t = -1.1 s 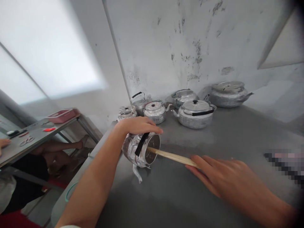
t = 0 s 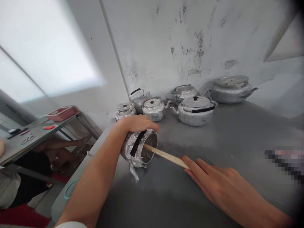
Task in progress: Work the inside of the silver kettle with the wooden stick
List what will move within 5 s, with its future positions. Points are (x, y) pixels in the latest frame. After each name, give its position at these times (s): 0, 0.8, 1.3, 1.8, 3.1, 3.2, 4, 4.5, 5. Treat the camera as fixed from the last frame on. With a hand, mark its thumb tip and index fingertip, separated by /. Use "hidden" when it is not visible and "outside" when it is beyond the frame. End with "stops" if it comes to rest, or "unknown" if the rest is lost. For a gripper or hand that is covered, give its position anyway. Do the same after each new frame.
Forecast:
left hand: (153, 129)/(156, 134) (154, 128)/(156, 134) (154, 129)/(156, 135) (153, 129)/(155, 135) (155, 130)/(155, 134) (155, 130)/(154, 135) (150, 130)/(152, 137) (145, 130)/(149, 135) (144, 130)/(149, 135)
right hand: (191, 173)/(183, 160) (191, 174)/(182, 161) (190, 175)/(180, 162) (199, 174)/(182, 160) (191, 174)/(180, 160) (190, 175)/(180, 160) (208, 174)/(181, 158) (194, 170)/(180, 157) (188, 171)/(179, 158)

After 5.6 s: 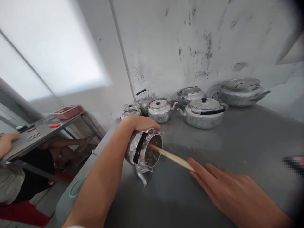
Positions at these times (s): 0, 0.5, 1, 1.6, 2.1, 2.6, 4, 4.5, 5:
right hand: (199, 178)/(188, 163) (198, 178)/(189, 164) (199, 177)/(190, 164) (201, 175)/(194, 164) (202, 171)/(207, 180) (203, 171)/(209, 180) (201, 169)/(206, 178) stops

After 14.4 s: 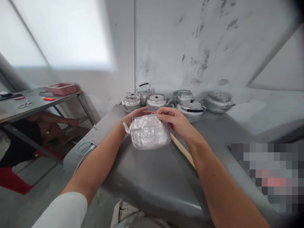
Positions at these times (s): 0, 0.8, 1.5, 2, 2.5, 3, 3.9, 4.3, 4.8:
dented silver kettle without lid: (150, 132) (155, 127) (155, 128) (158, 126) (153, 126) stops
left hand: (147, 106)/(152, 112) (160, 107)/(145, 115) (162, 110)/(146, 116) (161, 109)/(144, 114) (156, 109)/(139, 112) (161, 105)/(146, 116) (155, 109)/(141, 117) (154, 104)/(146, 116) (152, 101)/(145, 115)
right hand: (156, 115)/(158, 120) (154, 113)/(154, 112) (160, 110)/(160, 107) (163, 107)/(163, 105) (160, 109)/(161, 114) (157, 110)/(169, 120) (158, 112)/(162, 120) (157, 110)/(163, 120) (163, 105)/(168, 118)

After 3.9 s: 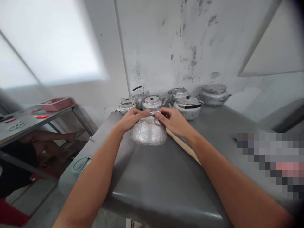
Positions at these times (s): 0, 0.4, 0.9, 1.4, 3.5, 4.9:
left hand: (151, 111)/(137, 121) (148, 106)/(142, 119) (146, 103)/(141, 119) unknown
right hand: (154, 113)/(160, 121) (152, 111)/(161, 121) (158, 105)/(166, 118) (155, 108)/(166, 121) (154, 111)/(163, 122) (164, 100)/(156, 110)

